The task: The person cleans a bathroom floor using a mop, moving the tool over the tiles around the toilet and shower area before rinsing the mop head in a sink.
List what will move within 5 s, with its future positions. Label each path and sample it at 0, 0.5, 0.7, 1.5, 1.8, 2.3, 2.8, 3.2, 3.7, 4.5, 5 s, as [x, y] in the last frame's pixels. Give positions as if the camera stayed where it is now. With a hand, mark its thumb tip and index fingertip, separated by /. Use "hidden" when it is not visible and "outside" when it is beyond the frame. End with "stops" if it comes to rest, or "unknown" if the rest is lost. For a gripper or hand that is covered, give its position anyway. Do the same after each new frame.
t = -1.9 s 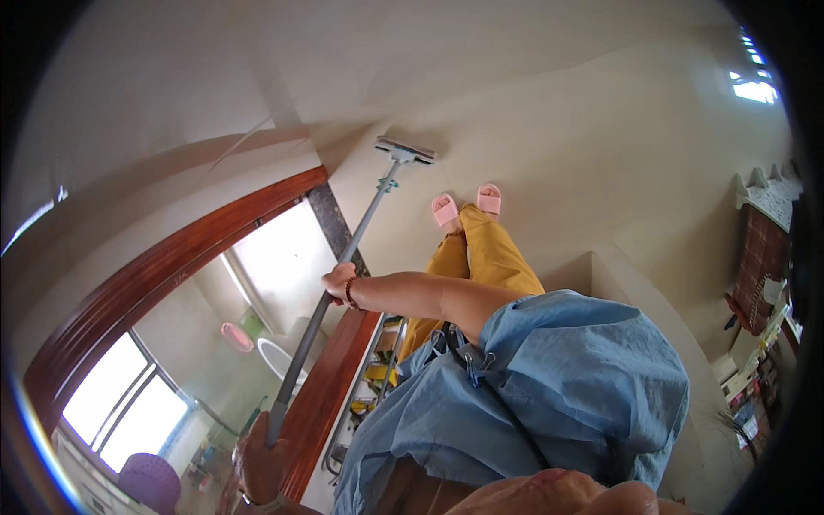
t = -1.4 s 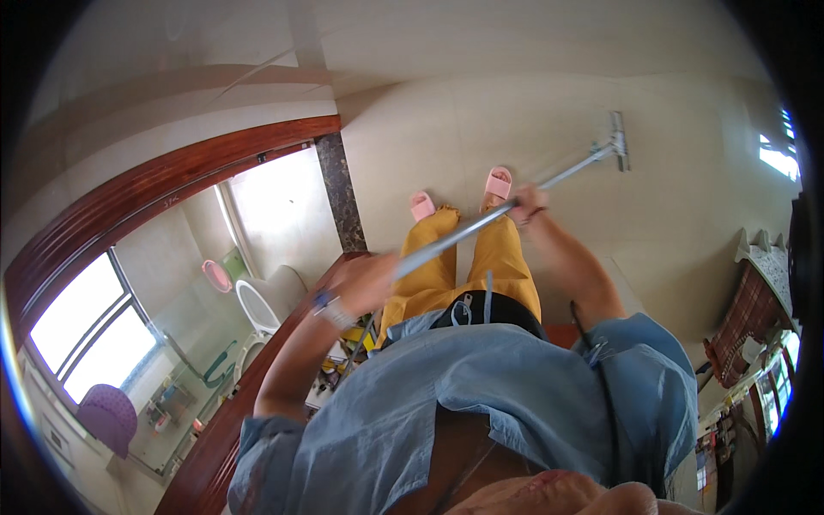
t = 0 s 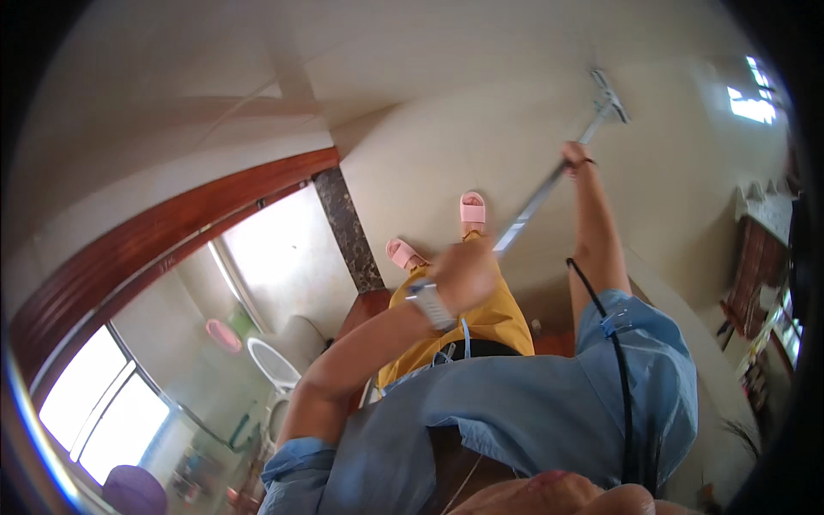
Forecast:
grey long-handled sponge mop: [556, 174] [385, 218] [327, 269] [404, 270] [508, 272] [307, 307] [426, 263] [553, 272] [567, 265] [610, 294] [648, 166]
left hand: [477, 263]/[476, 253] [277, 377]/[270, 358] [268, 427]/[259, 411] [281, 407]/[276, 387] [415, 342]/[412, 329] [195, 431]/[193, 416] [162, 327]/[177, 307] [431, 280]/[480, 205] [550, 240]/[559, 219] [627, 264]/[631, 255] unknown
right hand: [558, 153]/[561, 159] [381, 223]/[378, 233] [333, 280]/[334, 289] [387, 263]/[388, 264] [531, 230]/[529, 232] [286, 304]/[292, 309] [382, 233]/[374, 235] [519, 222]/[509, 223] [554, 247]/[547, 248] [595, 283]/[590, 285] [649, 132]/[632, 130]

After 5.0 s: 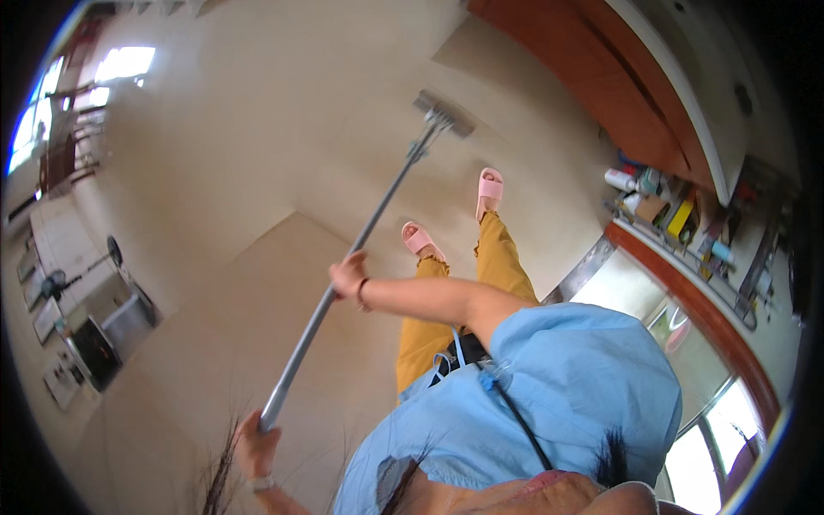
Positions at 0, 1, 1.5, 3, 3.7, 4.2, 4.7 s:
grey long-handled sponge mop: [358, 245] [499, 190] [441, 205] [638, 318] [634, 336] [606, 300] [629, 356]
left hand: [276, 429]/[267, 416] [356, 328]/[356, 310] [184, 312]/[197, 287] [652, 332]/[646, 324] [641, 340]/[640, 331] [647, 326]/[647, 310] [636, 375]/[633, 367]
right hand: [335, 263]/[348, 260] [460, 187]/[463, 190] [397, 188]/[392, 199] [627, 294]/[622, 289] [625, 316]/[619, 316] [597, 279]/[597, 272] [621, 338]/[620, 336]

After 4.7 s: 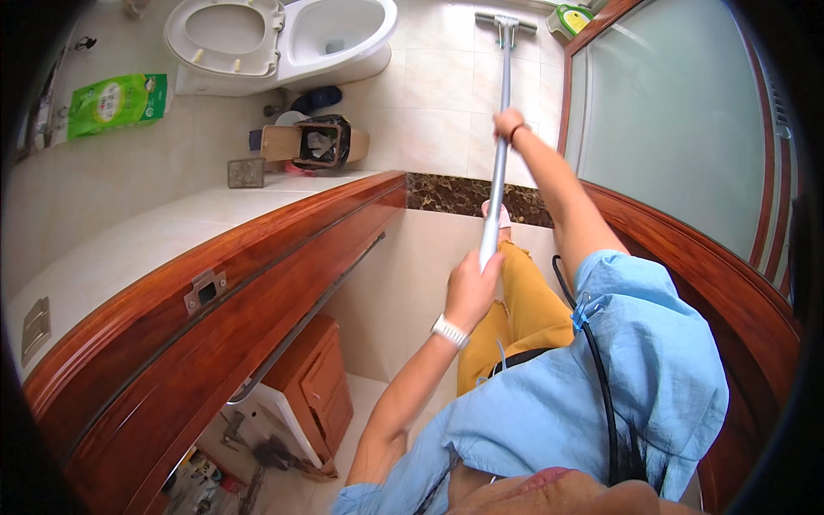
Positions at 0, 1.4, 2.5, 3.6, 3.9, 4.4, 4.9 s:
grey long-handled sponge mop: [501, 154] [523, 168] [480, 59] [389, 175] [413, 186] [349, 229] [346, 128]
left hand: [496, 264]/[486, 275] [510, 279]/[506, 293] [444, 139]/[428, 142] [428, 285]/[431, 278] [438, 367]/[447, 351] [298, 430]/[266, 421] [239, 279]/[222, 272]
right hand: [494, 129]/[494, 137] [511, 145]/[510, 153] [486, 65]/[485, 69] [392, 166]/[394, 175] [421, 201]/[427, 211] [366, 232]/[367, 242] [364, 139]/[365, 145]

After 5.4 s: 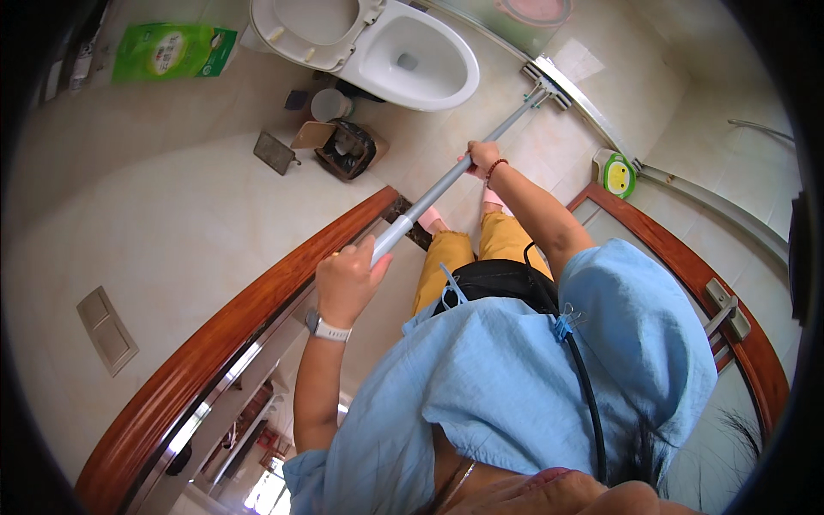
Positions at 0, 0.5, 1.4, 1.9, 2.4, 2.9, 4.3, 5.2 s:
grey long-handled sponge mop: [461, 169] [402, 211] [513, 67] [572, 66] [517, 49] [447, 34] [423, 17] outside
left hand: [386, 259]/[372, 240] [299, 314]/[279, 297] outside outside outside outside outside outside
right hand: [465, 146]/[465, 149] [403, 190]/[401, 191] [507, 78]/[503, 78] [554, 83]/[550, 84] [505, 73]/[499, 70] [444, 58]/[441, 58] [426, 51]/[421, 52] [451, 25]/[460, 33]

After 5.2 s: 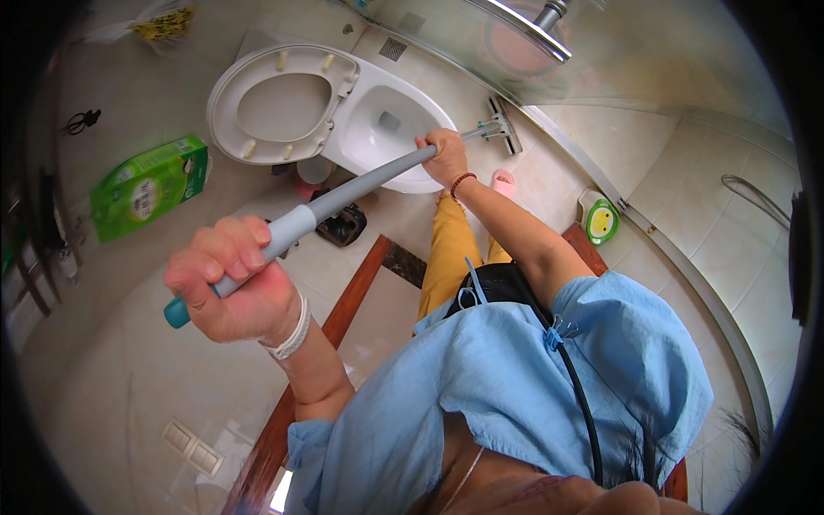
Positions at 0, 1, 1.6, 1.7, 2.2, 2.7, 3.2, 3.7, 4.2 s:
grey long-handled sponge mop: [417, 157] [468, 262] [429, 265] [428, 276] [405, 329] [465, 314] [380, 333] [355, 369] [423, 325]
left hand: [165, 286]/[217, 278] [400, 486]/[411, 454] [360, 435]/[372, 416] [371, 440]/[378, 421] [340, 473]/[349, 459] [400, 440]/[390, 431] [320, 449]/[323, 445] [310, 479]/[314, 476] [375, 436]/[371, 430]
right hand: [422, 139]/[431, 148] [464, 238]/[457, 230] [434, 223]/[447, 219] [435, 233]/[447, 228] [418, 285]/[424, 283] [486, 257]/[494, 264] [401, 288]/[403, 289] [373, 334]/[371, 331] [451, 265]/[457, 268]

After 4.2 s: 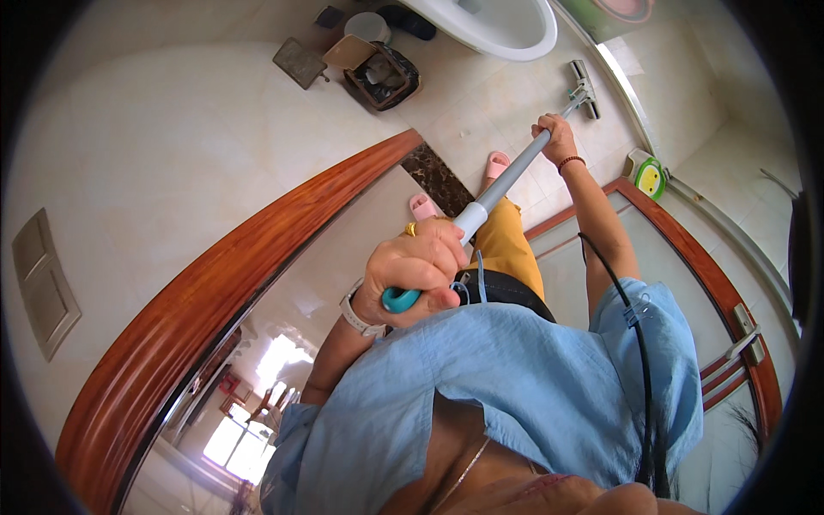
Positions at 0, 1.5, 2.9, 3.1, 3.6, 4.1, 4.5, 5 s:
grey long-handled sponge mop: [534, 147] [476, 254] [363, 288] [359, 299] [365, 300] [385, 293] [381, 273] [387, 279]
left hand: [459, 309]/[442, 302] [377, 368]/[365, 363] [275, 443]/[276, 422] [278, 455]/[284, 436] [242, 431]/[244, 413] [223, 345]/[230, 341] [226, 343]/[216, 333] [223, 338]/[214, 323]
right hand: [537, 128]/[545, 133] [493, 214]/[498, 220] [374, 243]/[375, 238] [375, 262]/[371, 253] [387, 265]/[382, 255] [404, 278]/[403, 271] [392, 257]/[393, 249] [399, 262]/[401, 259]

